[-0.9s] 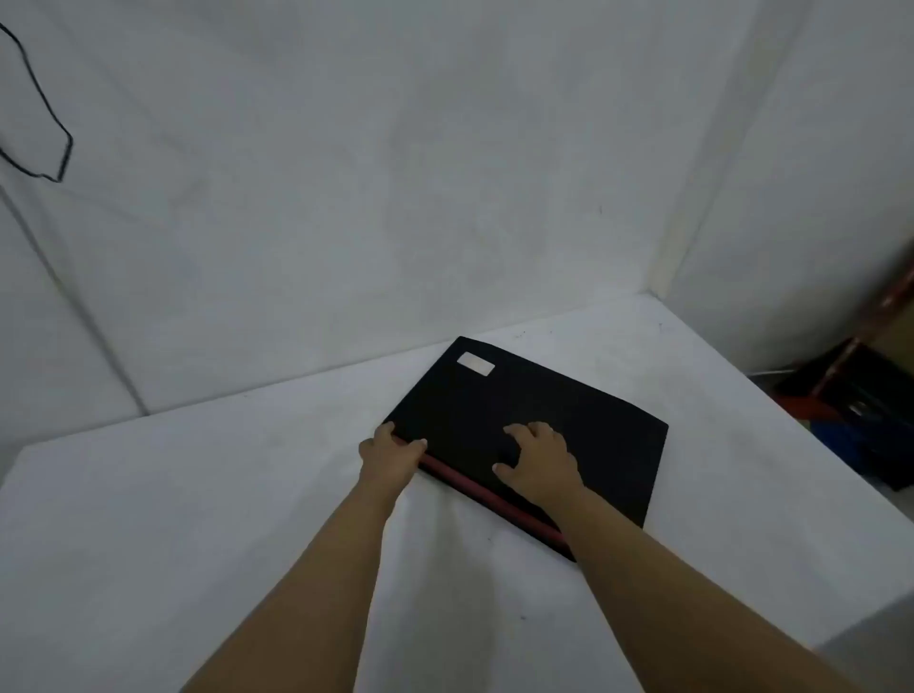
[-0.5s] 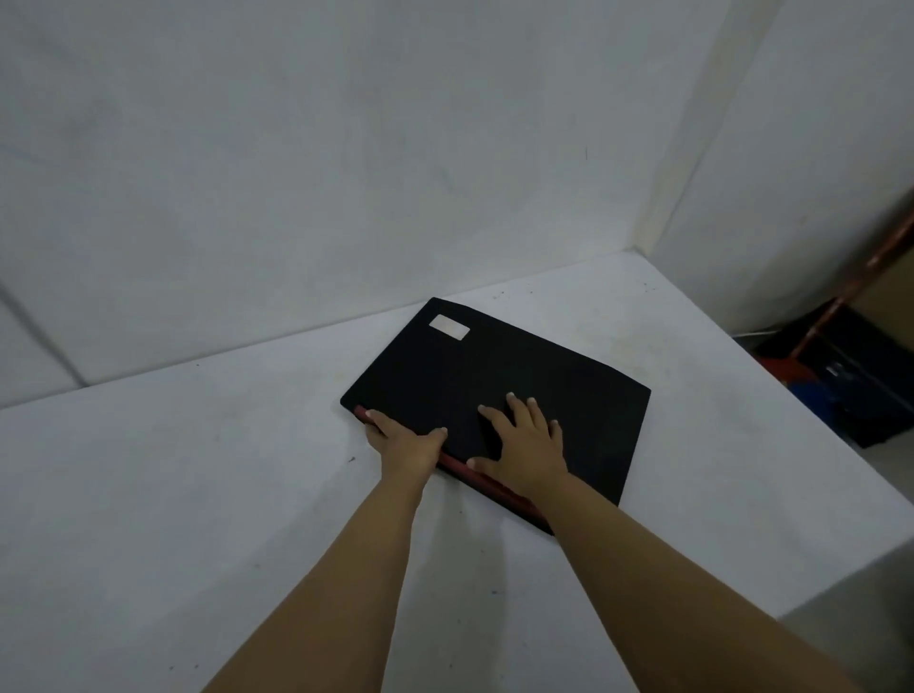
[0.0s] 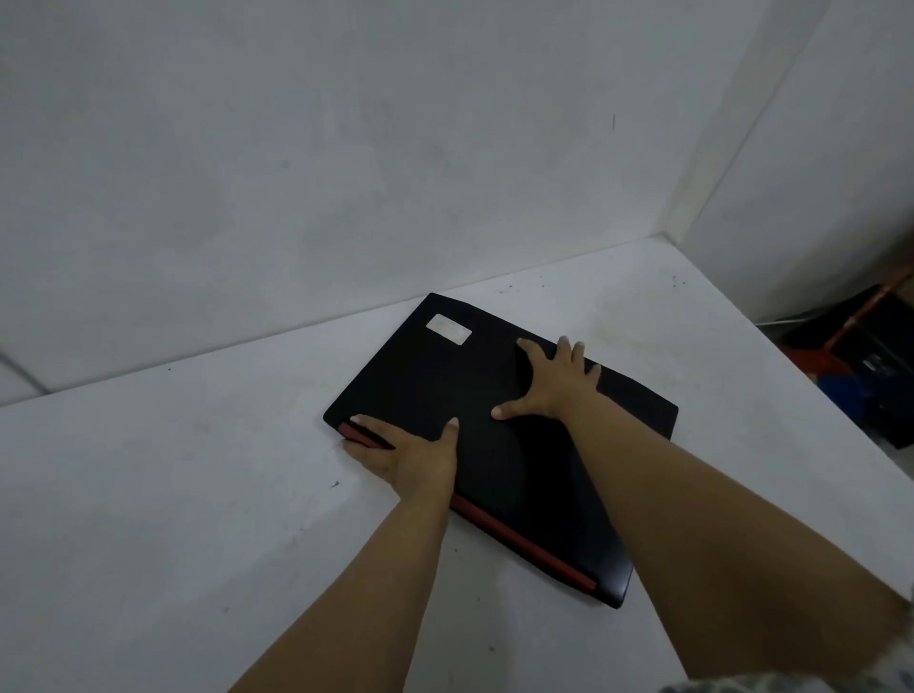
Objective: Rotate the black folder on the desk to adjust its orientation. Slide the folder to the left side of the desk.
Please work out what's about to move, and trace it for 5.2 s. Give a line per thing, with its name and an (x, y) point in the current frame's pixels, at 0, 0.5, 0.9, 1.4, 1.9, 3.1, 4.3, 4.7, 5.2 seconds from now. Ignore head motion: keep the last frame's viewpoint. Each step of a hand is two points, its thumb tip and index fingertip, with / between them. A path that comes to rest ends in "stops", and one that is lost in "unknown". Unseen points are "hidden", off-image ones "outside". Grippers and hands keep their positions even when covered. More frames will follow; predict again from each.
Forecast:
black laptop-like folder with red edge: (500, 427) (497, 443) (476, 451) (481, 450) (469, 453) (421, 458) (434, 474) (432, 485) (428, 486)
left hand: (452, 413)/(350, 424) (457, 405)/(365, 369) (422, 435)/(362, 429) (413, 413)/(398, 424) (400, 409)/(364, 427) (354, 434)/(285, 448) (379, 418)/(324, 407) (356, 455)/(283, 425) (319, 476)/(296, 494)
right hand: (492, 414)/(523, 338) (486, 423)/(549, 362) (491, 432)/(566, 377) (490, 434)/(578, 416) (493, 437)/(569, 438) (436, 364)/(474, 329) (483, 401)/(559, 377) (490, 425)/(575, 387) (491, 438)/(568, 421)

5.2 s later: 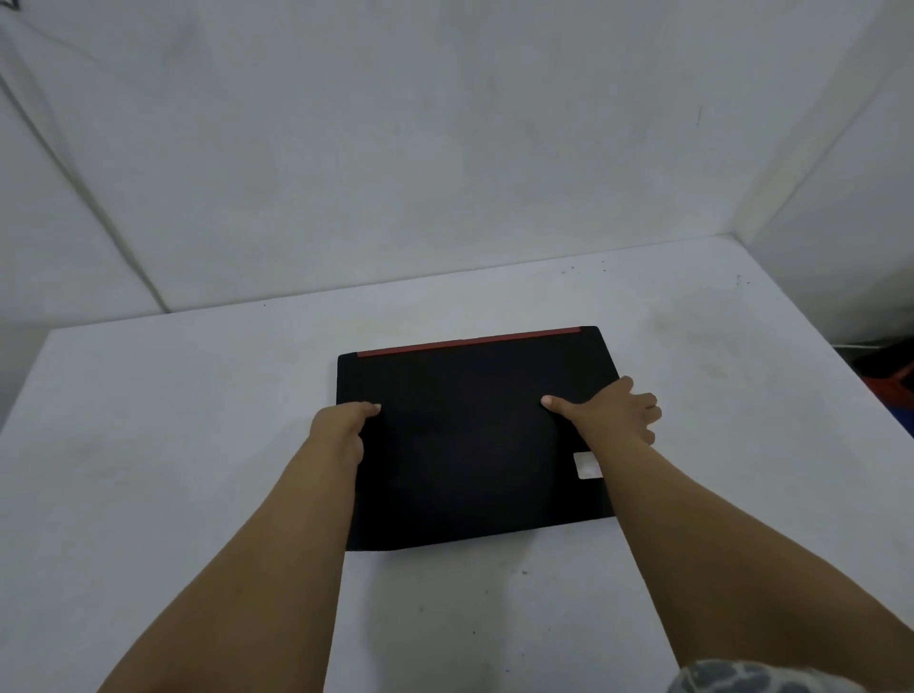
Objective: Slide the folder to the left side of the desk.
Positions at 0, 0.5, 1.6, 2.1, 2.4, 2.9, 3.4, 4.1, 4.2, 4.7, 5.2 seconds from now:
black laptop-like folder with red edge: (481, 430) (401, 434) (297, 443) (296, 444) (256, 470) (197, 507) (187, 513) (181, 502) (179, 501) (179, 482) (187, 421)
left hand: (388, 408)/(363, 424) (304, 418)/(279, 442) (188, 453)/(127, 470) (185, 494)/(147, 509) (130, 484)/(103, 515) (69, 537)/(4, 559) (97, 541)/outside (88, 539)/outside (81, 543)/outside (84, 517)/outside (107, 445)/(29, 488)
right hand: (543, 397)/(616, 394) (463, 393)/(535, 379) (359, 399)/(436, 367) (372, 429)/(445, 406) (334, 461)/(414, 440) (282, 484)/(363, 456) (266, 487)/(334, 422) (244, 491)/(308, 415) (232, 518)/(298, 426) (233, 511)/(300, 416) (239, 444)/(299, 364)

